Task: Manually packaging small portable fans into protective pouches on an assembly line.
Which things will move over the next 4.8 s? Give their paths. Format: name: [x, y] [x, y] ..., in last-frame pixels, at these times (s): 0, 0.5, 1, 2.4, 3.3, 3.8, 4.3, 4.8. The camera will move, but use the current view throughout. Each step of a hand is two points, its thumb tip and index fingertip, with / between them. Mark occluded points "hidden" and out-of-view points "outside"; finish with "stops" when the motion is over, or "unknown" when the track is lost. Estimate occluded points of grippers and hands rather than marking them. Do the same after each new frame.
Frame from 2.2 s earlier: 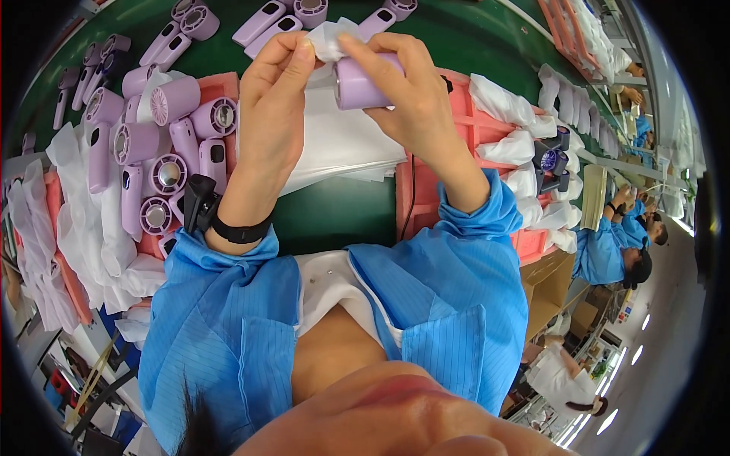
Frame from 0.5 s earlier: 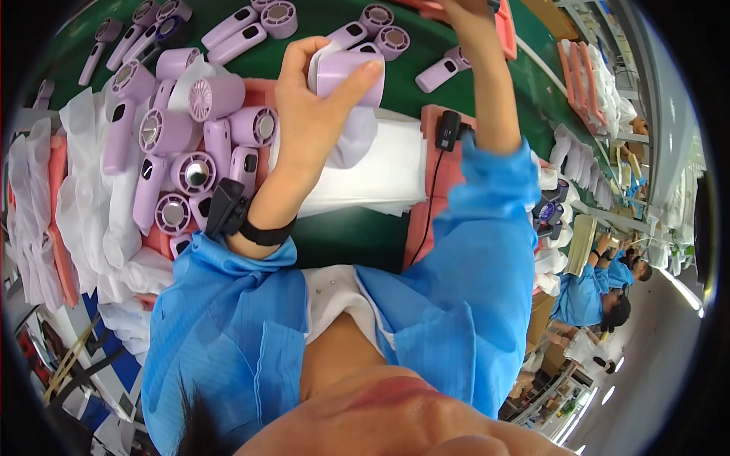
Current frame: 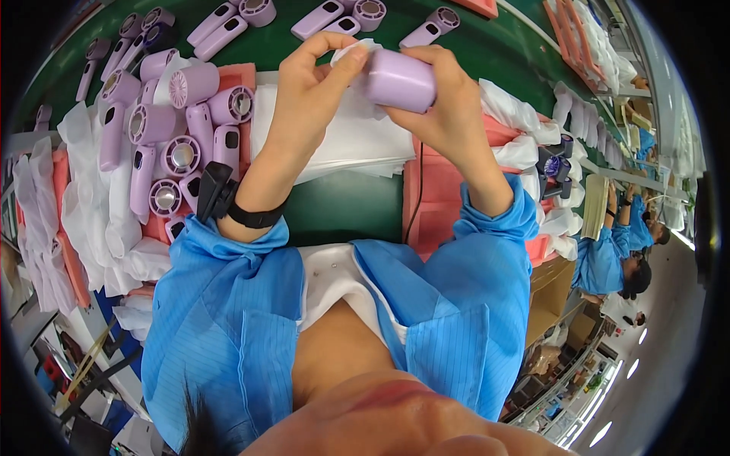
lilac handheld fan: [397, 82] [420, 104] [401, 80] [488, 40] [508, 47] [524, 55] stops
white protective pouch: [358, 68] [390, 75] [399, 78] [488, 40] [508, 47] [524, 55] stops
lilac handheld fan: [429, 30] [429, 30] [429, 30] [429, 30] [492, 60] [403, 102] [423, 74] [405, 54]
white protective pouch: hidden hidden hidden hidden [367, 111] [374, 72] [411, 65] [409, 55]
left hand: [365, 56]/[360, 50] [369, 60]/[378, 60] [412, 113]/[413, 102] [374, 82]/[361, 65] [371, 91]/[364, 92] [356, 61]/[363, 62] [399, 114]/[416, 72] [398, 87]/[369, 36]
right hand: [383, 111]/[401, 53] [407, 120]/[424, 70] [394, 95]/[415, 39] [472, 56]/[482, 57] [513, 74]/[520, 44] [395, 121]/[397, 71] [393, 87]/[444, 38] [396, 88]/[415, 61]

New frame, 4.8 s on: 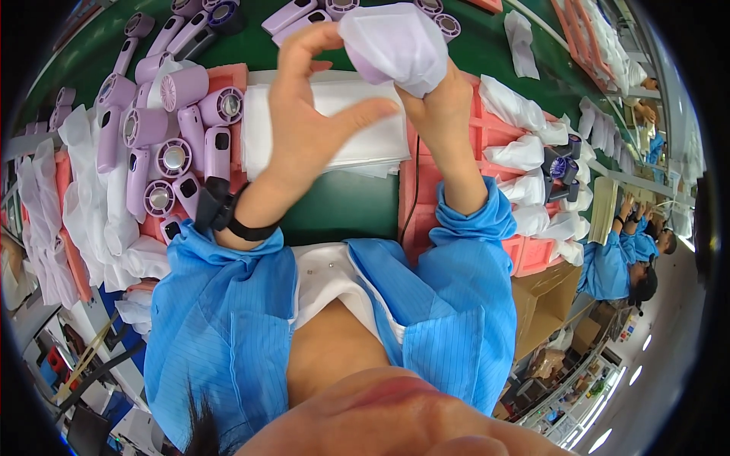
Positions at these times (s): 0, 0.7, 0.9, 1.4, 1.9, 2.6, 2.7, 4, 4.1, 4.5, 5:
lilac handheld fan: [394, 48] [406, 58] [458, 27] [530, 53] stops
white protective pouch: [396, 48] [411, 57] [460, 29] [530, 53] stops
lilac handheld fan: [443, 27] [443, 27] [443, 27] [440, 44] [442, 74] [417, 71] [401, 77] [509, 35] [524, 56] stops
white protective pouch: hidden hidden hidden hidden [360, 100] [409, 62] [392, 68] [510, 34] [524, 56] stops
lilac handheld fan: [379, 23] [379, 23] [379, 23] [379, 23] [379, 23] [379, 23] [379, 23] [379, 23] [470, 37] [517, 22] [378, 88]
white protective pouch: hidden hidden hidden hidden hidden hidden hidden hidden hidden [354, 107] [349, 61]
left hand: [382, 83]/[350, 31] [332, 51]/[317, 45] [353, 69]/[338, 58] [384, 124]/[374, 115] [373, 82]/[367, 85] [385, 110]/[402, 74] [384, 108]/[400, 69] [385, 133]/[376, 118] [384, 133]/[374, 120] [368, 93]/[359, 95] [335, 55]/[340, 52]
right hand: [390, 84]/[410, 55] [384, 108]/[384, 74] [460, 45]/[458, 42] [455, 49]/[456, 28] [474, 88]/[485, 47] [383, 92]/[412, 36] [377, 101]/[405, 43] [481, 41]/[490, 23] [473, 34]/[477, 12] [527, 46]/[537, 22] [376, 105]/[374, 46]

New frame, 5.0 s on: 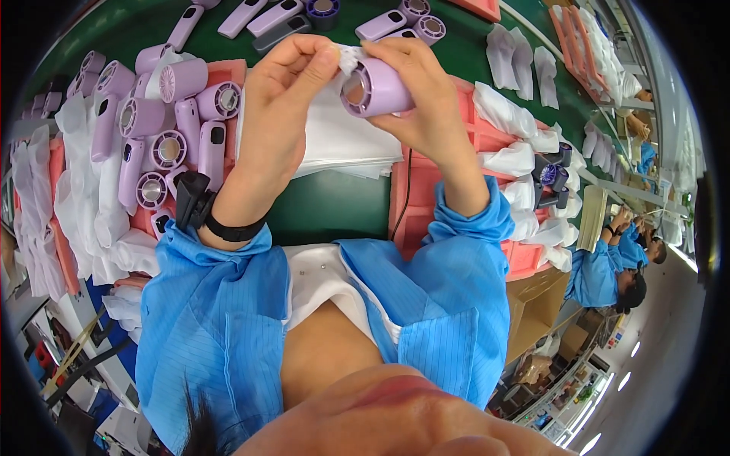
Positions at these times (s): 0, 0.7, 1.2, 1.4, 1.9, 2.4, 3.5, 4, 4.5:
lilac handheld fan: [376, 88] [413, 62] [376, 48] [391, 41] [479, 31] [497, 48] stops
white protective pouch: [349, 62] [408, 54] [388, 43] [394, 43] [479, 31] [497, 48] stops
lilac handheld fan: [411, 34] [411, 34] [411, 34] [411, 34] [411, 34] [479, 42] [425, 62] [379, 41] [522, 35]
white protective pouch: hidden hidden hidden hidden hidden [352, 108] [418, 52] [392, 40] [523, 37]
left hand: [337, 54]/[341, 52] [384, 106]/[387, 60] [366, 75]/[346, 36] [347, 72]/[331, 53] [381, 129]/[372, 111] [368, 102]/[360, 100] [381, 103]/[397, 62] [364, 75]/[341, 29] [370, 95]/[358, 73]
right hand: [372, 106]/[374, 47] [387, 81]/[422, 33] [378, 91]/[388, 55] [381, 97]/[385, 69] [479, 52]/[494, 42] [493, 57]/[501, 29] [388, 75]/[429, 26] [370, 96]/[383, 58] [489, 49]/[503, 43]

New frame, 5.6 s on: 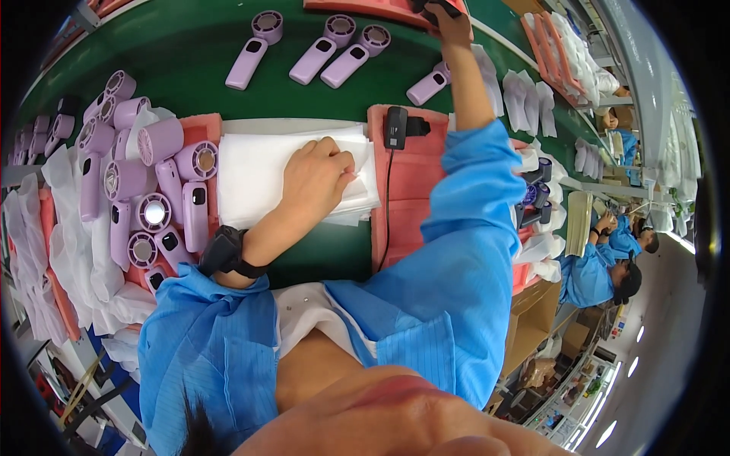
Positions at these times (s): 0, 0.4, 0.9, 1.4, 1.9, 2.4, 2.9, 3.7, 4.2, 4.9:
lilac handheld fan: [430, 84] [430, 84] [446, 90] [388, 169] [353, 126] [321, 142] [340, 112] [447, 74] stops
white protective pouch: hidden hidden [323, 162] [335, 137] [333, 87] [333, 109] [333, 100] [447, 79] stops
lilac handheld fan: [352, 58] [352, 58] [352, 58] [352, 58] [352, 58] [352, 58] [352, 58] [405, 75] [399, 114] [360, 118]
white protective pouch: hidden hidden hidden hidden hidden hidden hidden [322, 165] [318, 142] [330, 93]
right hand: [421, 18]/[427, 9] [398, 4]/outside [468, 77]/[466, 54] [391, 154]/[393, 96] [341, 127]/[353, 70] [337, 174]/[351, 114] [346, 159]/[347, 125] [427, 67]/[423, 41] [409, 125]/[425, 81] [346, 125]/[368, 68]

